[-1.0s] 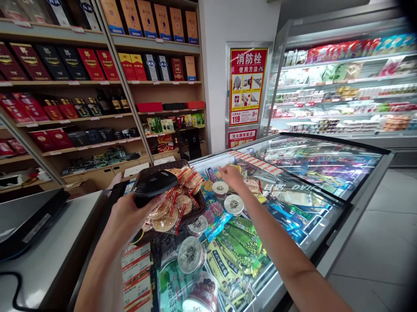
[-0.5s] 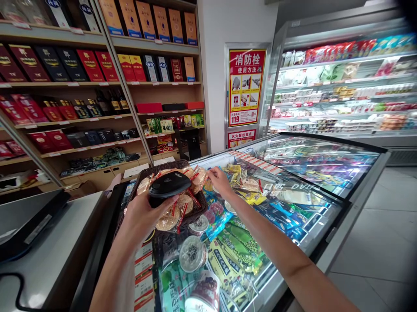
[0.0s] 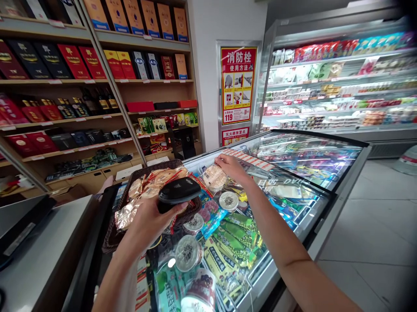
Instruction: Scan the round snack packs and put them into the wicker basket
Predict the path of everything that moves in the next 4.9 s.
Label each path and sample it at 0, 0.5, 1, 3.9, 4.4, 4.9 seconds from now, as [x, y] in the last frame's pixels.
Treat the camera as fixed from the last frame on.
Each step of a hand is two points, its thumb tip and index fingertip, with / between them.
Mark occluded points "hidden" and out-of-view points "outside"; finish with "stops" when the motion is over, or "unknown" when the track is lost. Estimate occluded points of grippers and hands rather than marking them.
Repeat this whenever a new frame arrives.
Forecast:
black handheld barcode scanner: [179, 192] [179, 190] [139, 187] [126, 186] [142, 186] [184, 188]
round snack pack: [214, 178] [220, 174] [244, 182] hidden hidden hidden
round snack pack: hidden hidden hidden [177, 178] [189, 171] [209, 169]
left hand: [186, 205]/[173, 215] [187, 205]/[173, 216] [149, 200]/[135, 213] [138, 199]/[130, 208] [154, 202]/[144, 212] [192, 202]/[185, 199]
right hand: [215, 159]/[216, 166] [222, 157]/[222, 163] [245, 165]/[247, 163] [177, 190]/[164, 180] [201, 164]/[196, 167] [216, 159]/[213, 161]

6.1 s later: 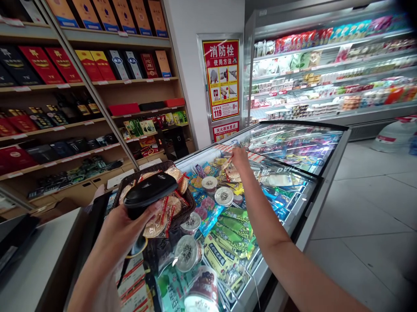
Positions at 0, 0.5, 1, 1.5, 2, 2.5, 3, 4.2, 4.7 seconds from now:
black handheld barcode scanner: hidden [119, 196] [124, 196] [153, 193] [178, 190] [161, 191] [124, 195] [174, 190] [153, 191]
round snack pack: hidden [142, 219] [143, 216] [189, 177] [208, 170] [209, 175] [211, 180] hidden hidden
round snack pack: hidden [158, 225] [158, 225] [158, 225] [158, 225] [158, 225] [157, 222] [205, 174] [208, 180]
right hand: [230, 156]/[227, 157] [193, 174]/[198, 174] [149, 228]/[161, 203] [194, 172]/[194, 162] [212, 164]/[208, 155] unknown

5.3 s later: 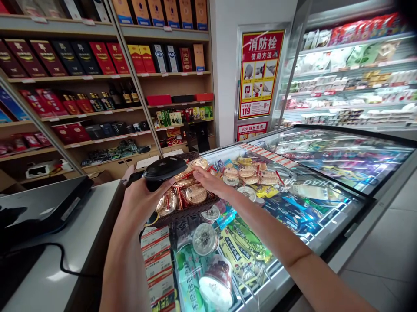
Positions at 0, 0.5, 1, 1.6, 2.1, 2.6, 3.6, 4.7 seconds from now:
black handheld barcode scanner: [165, 169] [168, 169] [170, 169] [188, 174] [204, 174] hidden [200, 173] [159, 168]
round snack pack: [184, 179] [186, 179] [186, 180] [216, 169] [236, 160] [234, 167] hidden hidden
round snack pack: hidden hidden hidden hidden [201, 163] [201, 163] [229, 166] [258, 165]
left hand: [174, 180]/[166, 187] [178, 180]/[164, 195] [179, 180]/[167, 193] [195, 184]/[185, 190] [211, 185]/[200, 189] unknown
right hand: [192, 171]/[189, 166] [199, 167]/[193, 167] [195, 169]/[191, 169] [220, 160]/[220, 154] [246, 153]/[244, 144] [237, 155]/[238, 153] [229, 155]/[230, 155] [256, 158]/[261, 153]

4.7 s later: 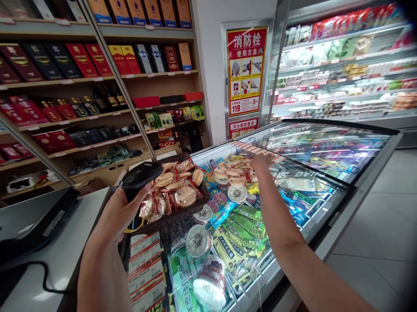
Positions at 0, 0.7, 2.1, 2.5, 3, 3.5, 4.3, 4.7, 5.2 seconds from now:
black handheld barcode scanner: [141, 176] [151, 173] [174, 173] [148, 174] [164, 175] [184, 177] [173, 176] [148, 176] [145, 178]
round snack pack: [185, 196] [182, 198] [249, 163] hidden hidden hidden hidden hidden hidden
round snack pack: [197, 177] [197, 177] [197, 177] [197, 177] [200, 172] [211, 169] hidden hidden hidden
left hand: [154, 186]/[148, 190] [158, 183]/[154, 191] [183, 182]/[175, 196] [158, 182]/[149, 202] [173, 184]/[169, 195] [192, 187]/[183, 195] [179, 186]/[169, 199] [158, 183]/[147, 201] [155, 185]/[148, 198]
right hand: [244, 157]/[249, 151] [180, 198]/[185, 182] [249, 161]/[254, 150] [210, 163]/[215, 163] [208, 169]/[209, 163] [218, 168]/[217, 165] unknown

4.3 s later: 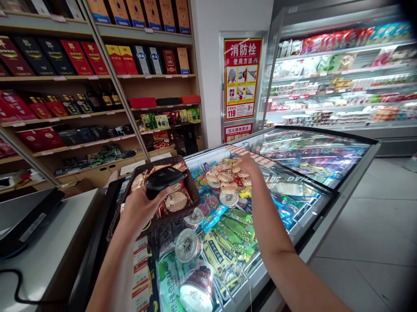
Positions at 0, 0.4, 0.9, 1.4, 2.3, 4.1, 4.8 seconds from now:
black handheld barcode scanner: [164, 179] [138, 179] [135, 180] [160, 180] [199, 190] [142, 184] [188, 184]
round snack pack: [176, 201] [176, 201] [173, 205] [198, 181] [225, 185] hidden hidden
round snack pack: hidden hidden hidden hidden hidden [190, 175] [213, 180]
left hand: [169, 190]/[159, 203] [148, 186]/[135, 204] [144, 188]/[137, 201] [168, 189]/[160, 199] [205, 203]/[193, 206] [151, 192]/[138, 206] [195, 193]/[183, 204]

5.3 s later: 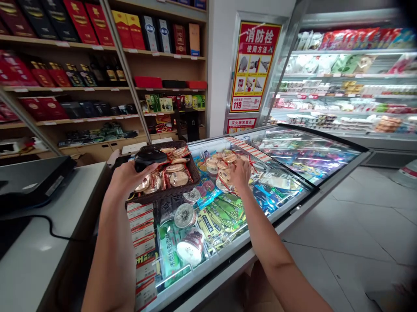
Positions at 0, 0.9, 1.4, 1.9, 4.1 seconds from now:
black handheld barcode scanner: [150, 157] [135, 159] [185, 163] [192, 165] [188, 167]
round snack pack: [227, 177] [244, 190] stops
round snack pack: [176, 167] [163, 168] [214, 163] [214, 167] hidden
left hand: [157, 165]/[144, 178] [145, 166]/[132, 177] [189, 173]/[178, 180] [196, 176]/[184, 179] [192, 176]/[181, 182]
right hand: [234, 166]/[235, 164] [168, 172]/[176, 170] [221, 160]/[224, 164] [220, 162]/[222, 165] unknown

